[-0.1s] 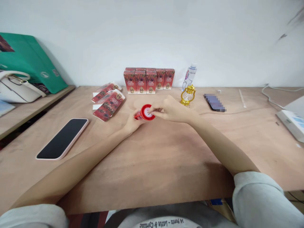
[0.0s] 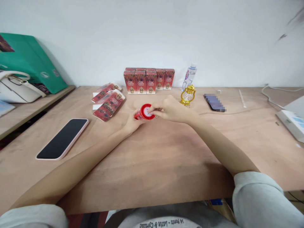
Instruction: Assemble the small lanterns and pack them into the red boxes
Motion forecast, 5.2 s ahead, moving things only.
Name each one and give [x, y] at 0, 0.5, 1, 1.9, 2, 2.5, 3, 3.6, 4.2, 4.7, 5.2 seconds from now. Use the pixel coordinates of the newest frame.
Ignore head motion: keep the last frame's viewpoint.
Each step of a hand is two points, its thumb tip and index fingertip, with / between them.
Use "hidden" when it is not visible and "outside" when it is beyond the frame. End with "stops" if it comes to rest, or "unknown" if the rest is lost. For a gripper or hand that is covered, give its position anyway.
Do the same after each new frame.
small red lantern: [145, 113] [145, 113] [146, 115] [147, 115] [147, 115] [148, 115] [148, 117] [149, 123] [144, 116] stops
left hand: [151, 120]/[148, 111] [151, 120]/[147, 112] [151, 121]/[147, 115] [151, 121]/[147, 115] [151, 122]/[147, 115] [151, 121]/[147, 117] [151, 121]/[146, 115] [148, 120]/[142, 108] [152, 121]/[148, 111] stops
right hand: [153, 112]/[151, 116] [153, 112]/[153, 115] [153, 116]/[153, 119] [155, 116]/[153, 118] [156, 117]/[154, 119] [158, 115]/[156, 119] [154, 119]/[154, 113] [143, 128]/[142, 123] [147, 128]/[142, 113] [154, 117]/[156, 117] [157, 114]/[156, 112]

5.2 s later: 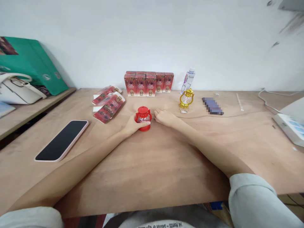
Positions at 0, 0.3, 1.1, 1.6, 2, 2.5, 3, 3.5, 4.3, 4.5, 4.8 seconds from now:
small red lantern: [143, 118] [143, 119] [143, 118] [143, 119] [145, 119] [144, 124] [144, 125] stops
thin wire lantern handle: hidden hidden hidden hidden [158, 109] [158, 110] [157, 113] [156, 113] [156, 114] stops
left hand: [151, 123]/[147, 116] [151, 123]/[148, 116] [151, 123]/[147, 116] [151, 123]/[147, 115] [151, 124]/[148, 113] [147, 123]/[151, 119] [147, 124]/[152, 121] stops
right hand: [156, 117]/[156, 115] [158, 115]/[156, 116] [157, 115]/[156, 116] [155, 116]/[154, 116] [157, 100]/[159, 102] [151, 100]/[153, 103] [149, 106]/[153, 109] [149, 106]/[154, 109] [148, 108]/[152, 111] [147, 111]/[151, 113] [146, 111]/[152, 112]

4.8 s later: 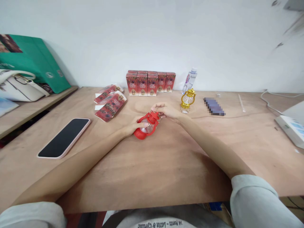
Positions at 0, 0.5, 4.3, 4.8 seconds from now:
small red lantern: [147, 125] [147, 125] [152, 119] [155, 118]
red cardboard lantern box: [111, 106] [111, 106] hidden [142, 105]
right hand: [148, 110]/[153, 112] [149, 112]/[154, 113] [149, 134]/[151, 114] [158, 128]/[165, 105]

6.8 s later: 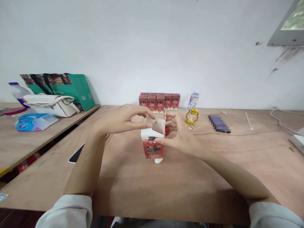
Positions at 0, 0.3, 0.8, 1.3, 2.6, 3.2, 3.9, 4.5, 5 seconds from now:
red cardboard lantern box: [154, 141] [155, 138] [158, 136] [155, 134] [158, 133] [162, 133] [172, 126] [174, 127] [173, 129]
left hand: [153, 125]/[157, 120] [156, 125]/[162, 115] [151, 118]/[150, 122] [146, 134]/[150, 125] [162, 120]/[158, 117] [163, 115]/[147, 114] [164, 119]/[171, 100] [168, 137]/[174, 117] [170, 141]/[169, 122]
right hand: [155, 141]/[163, 117] [155, 144]/[164, 118] [157, 140]/[165, 112] [156, 142]/[159, 130] [160, 133]/[163, 110] [164, 132]/[163, 113] [170, 124]/[178, 106] [175, 124]/[177, 105] [178, 129]/[177, 106]

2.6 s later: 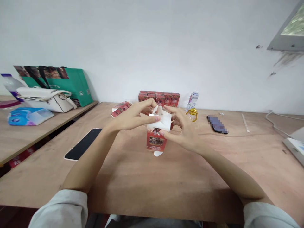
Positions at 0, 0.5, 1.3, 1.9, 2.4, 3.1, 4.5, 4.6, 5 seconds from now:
red cardboard lantern box: [158, 132] [162, 131] [172, 124] [174, 125] [173, 128] [173, 131] [175, 125] stops
left hand: [162, 118]/[158, 115] [163, 113]/[147, 112] [164, 118]/[171, 98] [168, 135]/[174, 116] [170, 140]/[169, 121] [170, 146]/[166, 126] [170, 137]/[173, 118] [170, 135]/[174, 115] [170, 137]/[175, 117]
right hand: [160, 131]/[163, 108] [163, 130]/[163, 111] [170, 123]/[179, 105] [176, 123]/[178, 104] [178, 128]/[178, 105] [178, 135]/[178, 107] [180, 124]/[179, 104] [180, 122]/[179, 103] [182, 125]/[180, 103]

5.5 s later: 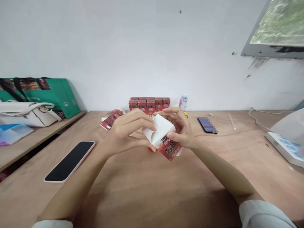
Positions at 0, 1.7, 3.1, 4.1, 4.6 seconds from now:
small red lantern: [151, 149] [151, 149] hidden [163, 123] [162, 124]
red cardboard lantern box: [163, 136] hidden [146, 139] [155, 140] [158, 140]
right hand: [166, 137]/[165, 114] [171, 124]/[161, 105] [156, 123]/[158, 132] [166, 125]/[164, 108] [158, 132]/[159, 113]

